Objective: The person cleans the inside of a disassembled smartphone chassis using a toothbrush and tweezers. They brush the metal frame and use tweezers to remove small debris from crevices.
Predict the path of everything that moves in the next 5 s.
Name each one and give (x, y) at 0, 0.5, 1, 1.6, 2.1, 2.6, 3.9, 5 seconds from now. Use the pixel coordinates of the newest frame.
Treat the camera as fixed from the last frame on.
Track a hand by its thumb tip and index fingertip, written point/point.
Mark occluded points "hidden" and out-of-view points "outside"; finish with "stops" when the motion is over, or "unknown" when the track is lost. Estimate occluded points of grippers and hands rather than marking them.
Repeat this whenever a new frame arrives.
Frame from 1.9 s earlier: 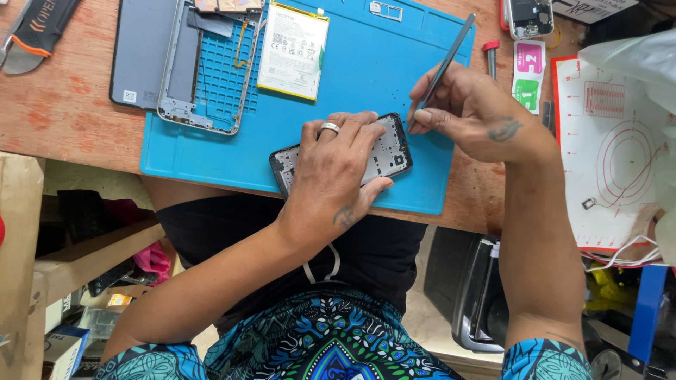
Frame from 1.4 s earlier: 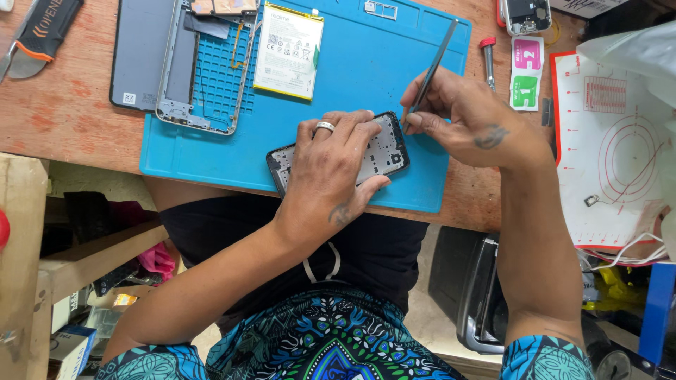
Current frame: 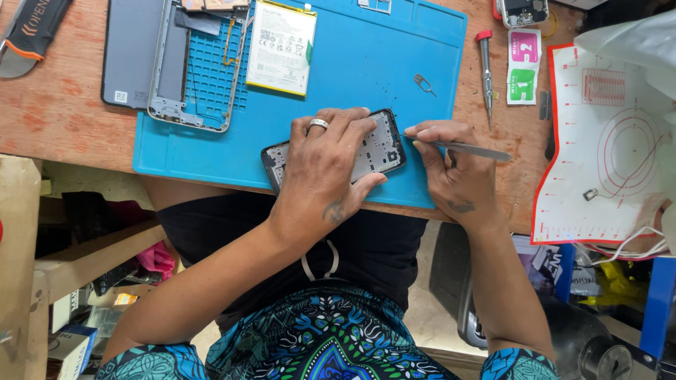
metal tweezers: (459, 147) (458, 155) (463, 154) (464, 146) (469, 144) (467, 156) (439, 167) (437, 157)
right hand: (420, 143)/(430, 136) (419, 148)/(428, 143) (419, 148)/(429, 143) (420, 146)/(430, 139) (421, 153)/(431, 144) (420, 156)/(431, 149) (416, 152)/(422, 142) (413, 140)/(416, 139)

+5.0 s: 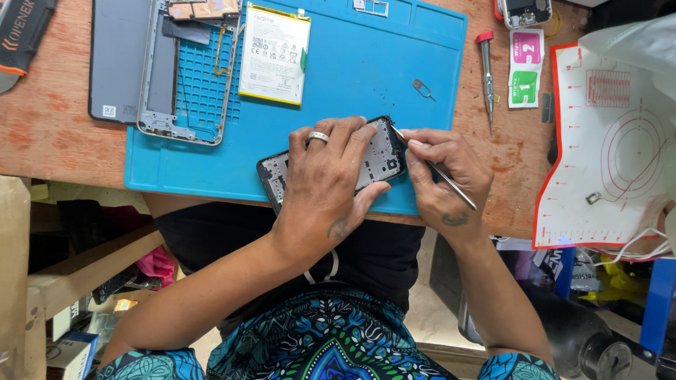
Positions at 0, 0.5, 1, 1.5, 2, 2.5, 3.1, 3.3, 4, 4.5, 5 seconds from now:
metal tweezers: (435, 169) (431, 166) (442, 142) (445, 155) (441, 152) (442, 159) (437, 154) (439, 152) (461, 149) (474, 150) (431, 148)
left hand: (385, 191)/(372, 126) (385, 191)/(371, 128) (386, 193)/(373, 130) (386, 196)/(372, 129) (387, 194)/(374, 132) (387, 196)/(370, 132) (386, 194)/(370, 132) (387, 194)/(371, 131) (392, 122)/(394, 100) (378, 114)/(376, 109) (387, 113)/(383, 111)
right hand: (410, 151)/(414, 150) (408, 148)/(412, 147) (410, 135)/(411, 130) (418, 144)/(418, 144) (409, 140)/(411, 138) (414, 148)/(418, 147) (406, 139)/(409, 137) (409, 138)/(414, 139) (426, 133)/(430, 118) (447, 141)/(447, 114) (397, 144)/(412, 123)

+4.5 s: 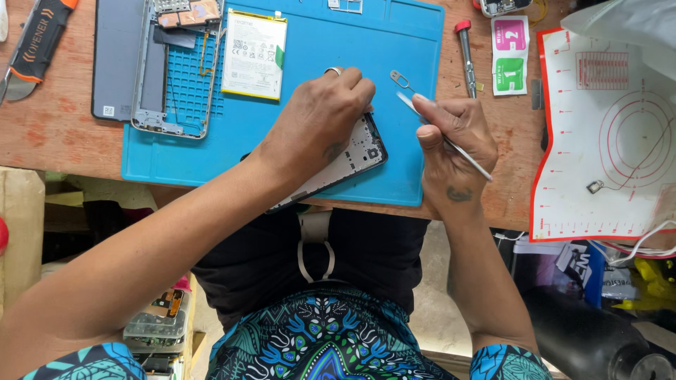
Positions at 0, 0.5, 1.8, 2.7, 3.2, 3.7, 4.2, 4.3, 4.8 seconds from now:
metal tweezers: (445, 137) (409, 140) (428, 135) (434, 195) (426, 205) (425, 203) (425, 197) (426, 197) (420, 192)
left hand: (358, 111)/(355, 106) (366, 109)/(361, 107) (353, 148)/(322, 128) (342, 223)/(339, 169) (366, 218)/(357, 182) stops
right hand: (417, 130)/(418, 104) (377, 138)/(388, 116) (400, 123)/(403, 114) (424, 191)/(420, 174) (410, 192)/(407, 186) (410, 191)/(407, 187) (409, 186)/(403, 181) (407, 185)/(402, 180) (404, 182)/(401, 174)

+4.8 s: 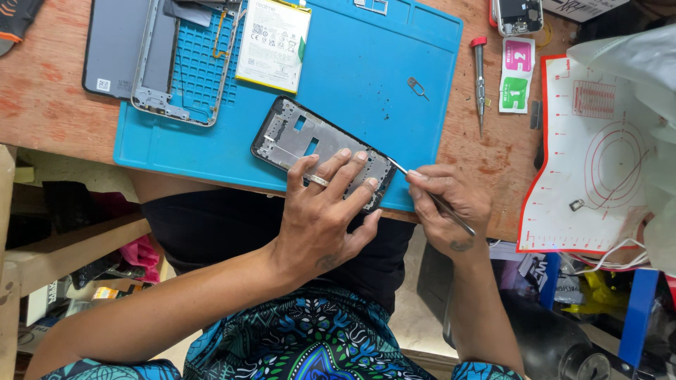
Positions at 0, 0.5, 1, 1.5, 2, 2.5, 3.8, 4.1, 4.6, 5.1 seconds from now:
metal tweezers: (432, 196) (432, 196) (436, 197) (433, 196) (453, 181) (447, 177) (427, 197) (429, 197) (435, 191) (429, 197)
left hand: (374, 214)/(372, 182) (375, 213)/(373, 182) (375, 212)/(372, 181) (375, 214)/(372, 184) (375, 176)/(370, 172) (375, 153)/(383, 156) (363, 158)/(365, 144) (352, 149)/(360, 149) (369, 117)/(390, 114) (364, 182)/(357, 159)
right hand: (416, 185)/(416, 177) (412, 184)/(414, 178) (417, 182)/(417, 176) (413, 178)/(412, 171) (439, 172)/(441, 164) (429, 171)/(429, 160) (409, 188)/(420, 185) (410, 188)/(421, 184) (417, 184)/(428, 176) (408, 185)/(418, 188)

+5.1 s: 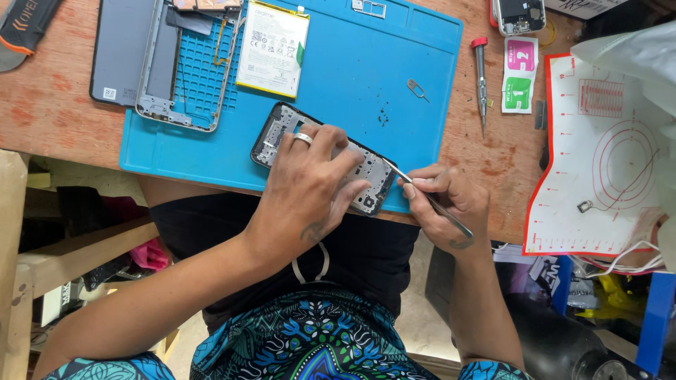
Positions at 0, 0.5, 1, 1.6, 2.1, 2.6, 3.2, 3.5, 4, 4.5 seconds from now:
black and silver phone chassis: (323, 159) (322, 158) (324, 156) (325, 157) (328, 155) (322, 157) (326, 155) (328, 161) (325, 133) (323, 132)
metal tweezers: (429, 198) (415, 195) (407, 189) (407, 182) (465, 183) (458, 186) (411, 180) (403, 206) (410, 219) (383, 223)
left hand: (364, 185)/(357, 162) (373, 221)/(356, 169) (374, 217)/(356, 167) (374, 219)/(357, 167) (380, 162)/(374, 152) (382, 121)/(371, 126) (317, 200)/(308, 198) (351, 208)/(310, 150) (325, 161)/(295, 108) (327, 161)/(296, 102)
right hand: (409, 187)/(418, 190) (396, 181)/(409, 184) (388, 177)/(400, 177) (388, 172)/(402, 173) (451, 184)/(458, 169) (439, 184)/(442, 173) (363, 213)/(402, 169) (349, 231)/(391, 188) (402, 215)/(386, 193) (368, 210)/(377, 212)

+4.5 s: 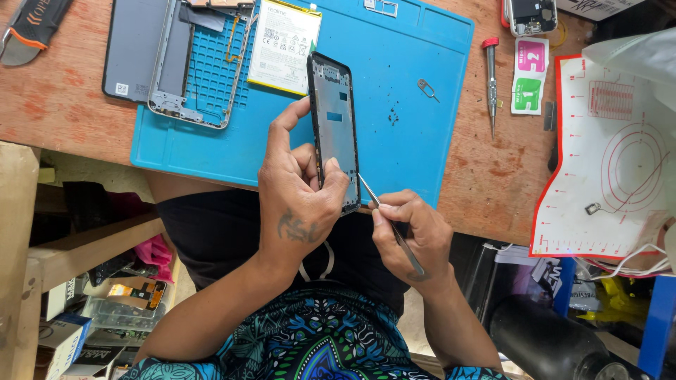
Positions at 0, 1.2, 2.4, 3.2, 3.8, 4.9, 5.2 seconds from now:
metal tweezers: (392, 225) (382, 225) (387, 229) (385, 189) (380, 175) (374, 147) (372, 153)
left hand: (338, 161)/(309, 101) (347, 169)/(312, 88) stops
right hand: (377, 211)/(387, 214) (368, 210)/(380, 214) (370, 212)/(382, 219) (370, 171)/(375, 174) (367, 159)/(377, 163) (361, 130)/(370, 130) (358, 138)/(365, 134)

